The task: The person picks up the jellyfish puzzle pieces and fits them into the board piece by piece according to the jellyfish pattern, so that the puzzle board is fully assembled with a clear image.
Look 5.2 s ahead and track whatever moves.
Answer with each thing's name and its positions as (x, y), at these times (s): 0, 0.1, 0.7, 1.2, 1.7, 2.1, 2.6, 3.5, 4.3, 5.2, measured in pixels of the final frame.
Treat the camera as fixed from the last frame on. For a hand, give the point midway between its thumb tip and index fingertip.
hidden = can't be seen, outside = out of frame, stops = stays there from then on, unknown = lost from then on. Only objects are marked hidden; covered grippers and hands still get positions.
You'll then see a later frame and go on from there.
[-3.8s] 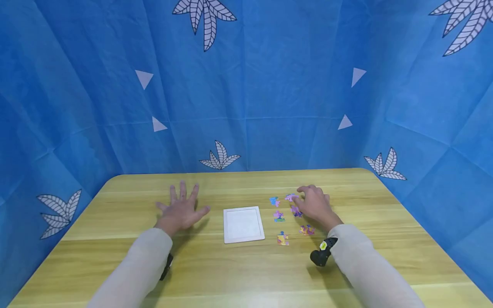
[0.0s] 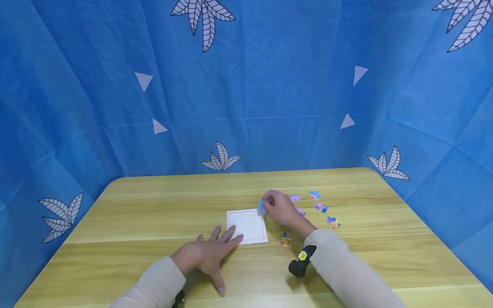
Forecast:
blue and pink corner puzzle piece: (262, 208) (258, 208) (245, 213) (238, 216) (234, 217) stops
right hand: (264, 202) (260, 204) (249, 208) (242, 212) (237, 213) (237, 214) (236, 214) (252, 194) (296, 200) (294, 198)

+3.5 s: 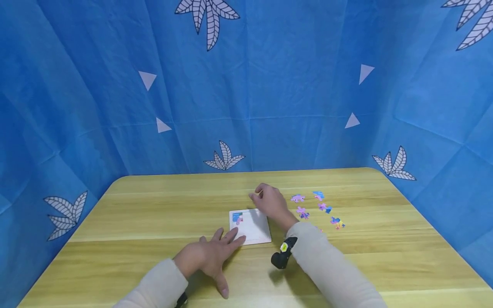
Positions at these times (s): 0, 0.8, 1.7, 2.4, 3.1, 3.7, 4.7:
pink jellyfish face puzzle piece: (298, 198) (296, 198) (295, 197) (295, 196) (296, 196) (287, 197) (263, 210)
right hand: (255, 194) (300, 200) (297, 198) (297, 195) (297, 193) (287, 195) (265, 208)

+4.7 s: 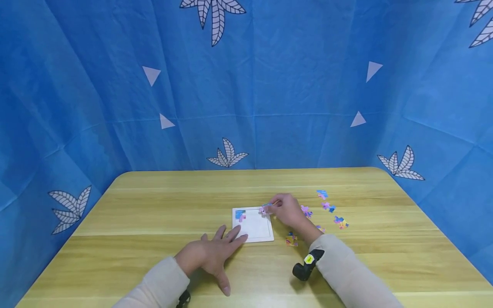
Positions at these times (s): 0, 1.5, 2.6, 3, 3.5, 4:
pink jellyfish face puzzle piece: (266, 209) (247, 215) stops
right hand: (267, 206) (252, 208) (254, 208) (256, 207) (273, 199) (299, 192)

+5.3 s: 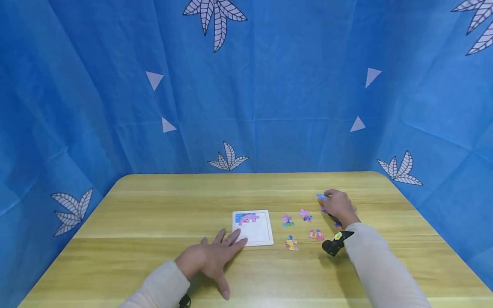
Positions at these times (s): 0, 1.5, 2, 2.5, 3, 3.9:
blue and pink corner puzzle piece: (321, 198) (322, 198) (306, 200) (294, 205) (281, 210) (267, 215)
right hand: (322, 195) (323, 192) (307, 196) (295, 200) (283, 206) (268, 211)

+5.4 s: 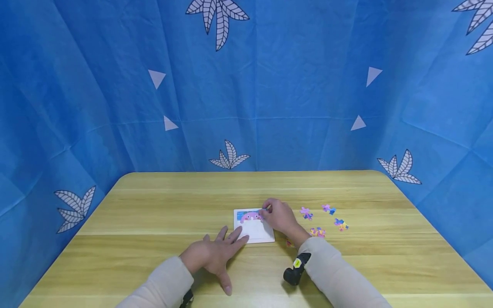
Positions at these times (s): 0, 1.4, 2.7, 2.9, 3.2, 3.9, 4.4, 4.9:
right hand: (263, 210) (264, 210) (281, 204) (285, 206) (287, 210) stops

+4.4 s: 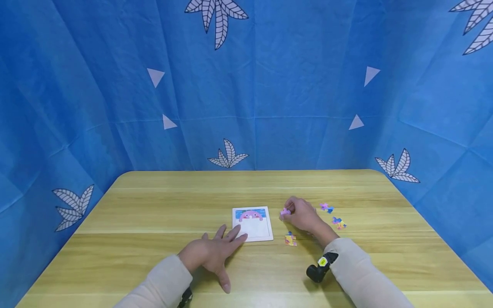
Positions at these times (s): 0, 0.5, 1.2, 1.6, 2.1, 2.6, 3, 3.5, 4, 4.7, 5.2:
pink and green puzzle piece: (285, 214) (284, 214) (283, 214) (275, 215) (266, 219) (255, 220) (248, 223) (242, 224) stops
right hand: (284, 211) (283, 210) (282, 210) (276, 212) (269, 216) (260, 217) (252, 220) (247, 221) stops

